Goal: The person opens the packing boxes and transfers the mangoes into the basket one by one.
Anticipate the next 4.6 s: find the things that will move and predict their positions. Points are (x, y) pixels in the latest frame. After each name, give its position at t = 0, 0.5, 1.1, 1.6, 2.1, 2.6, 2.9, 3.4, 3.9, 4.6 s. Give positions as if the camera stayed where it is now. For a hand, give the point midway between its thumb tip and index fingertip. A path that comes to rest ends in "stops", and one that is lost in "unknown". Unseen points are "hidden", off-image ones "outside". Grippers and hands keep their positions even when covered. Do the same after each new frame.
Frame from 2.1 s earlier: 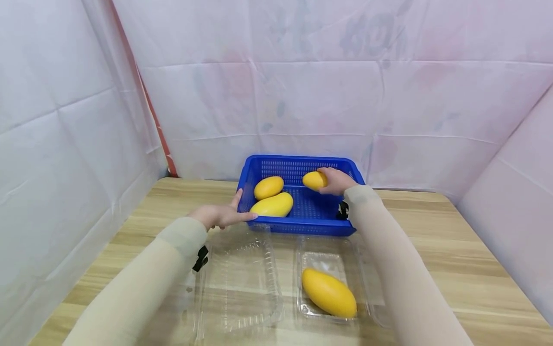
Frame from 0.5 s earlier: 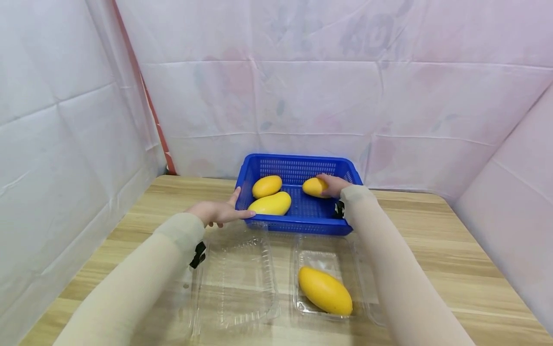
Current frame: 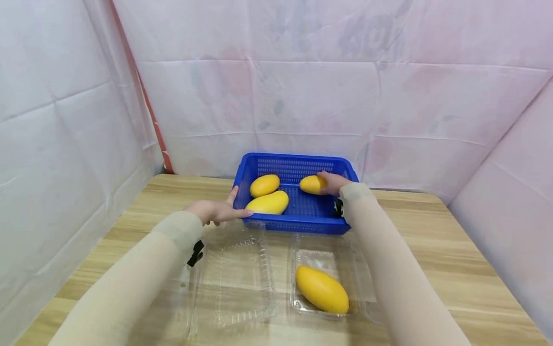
right hand: (328, 182) (327, 179) (331, 178) (334, 189) (337, 194) (339, 201) (338, 203) (336, 209) (334, 215) (330, 224)

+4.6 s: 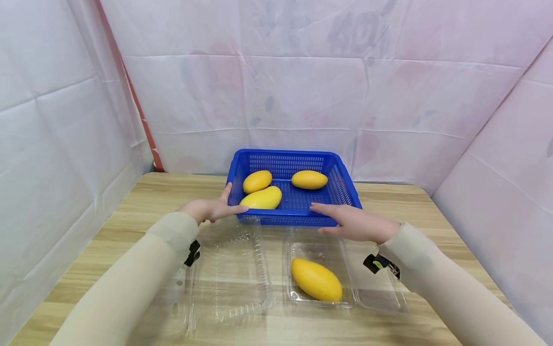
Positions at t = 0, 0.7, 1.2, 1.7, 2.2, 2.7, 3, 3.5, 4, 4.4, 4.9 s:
right hand: (322, 221) (319, 237) (316, 250) (317, 264) (315, 276) (316, 280) (317, 280) (316, 280) (315, 280) (316, 276) (317, 273)

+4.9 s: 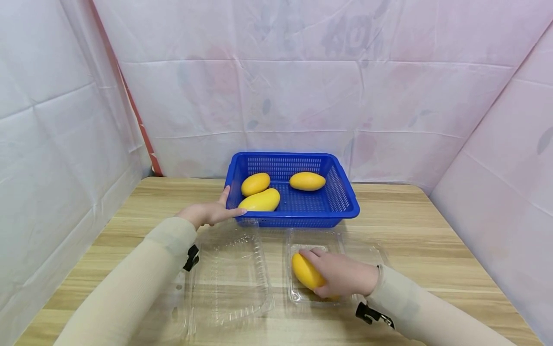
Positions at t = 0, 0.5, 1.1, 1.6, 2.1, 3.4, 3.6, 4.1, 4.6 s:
large orange-yellow mango: (315, 275) (315, 271) (316, 267) (317, 267) (316, 264) (313, 257) (313, 255) (311, 253) (312, 250)
right hand: (316, 274) (317, 270) (320, 269) (321, 266) (320, 263) (317, 258) (317, 256) (315, 254) (318, 251)

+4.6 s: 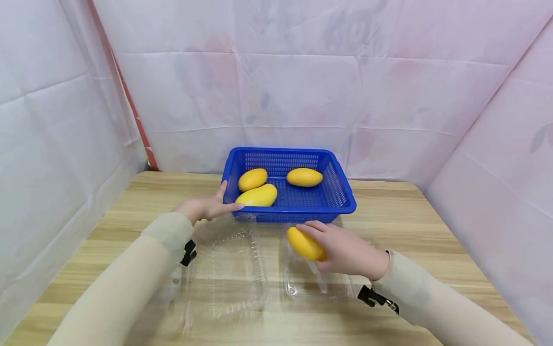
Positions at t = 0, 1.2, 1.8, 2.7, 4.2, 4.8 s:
large orange-yellow mango: (310, 245) (313, 239) (315, 234) (319, 221) (322, 206) (322, 200)
right hand: (316, 246) (319, 241) (322, 236) (326, 222) (330, 206) (330, 201)

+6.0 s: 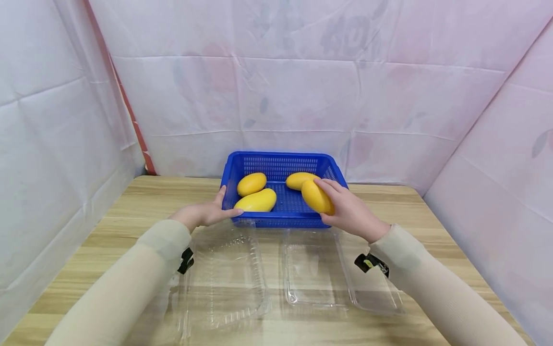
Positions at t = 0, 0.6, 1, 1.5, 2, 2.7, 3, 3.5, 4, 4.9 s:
large orange-yellow mango: (319, 198) (318, 195) (315, 193) (313, 191) (309, 187) (303, 186) (303, 182) (303, 181) (302, 186) (298, 190)
right hand: (327, 197) (326, 195) (324, 193) (320, 192) (318, 189) (312, 187) (313, 182) (313, 180) (310, 188) (306, 191)

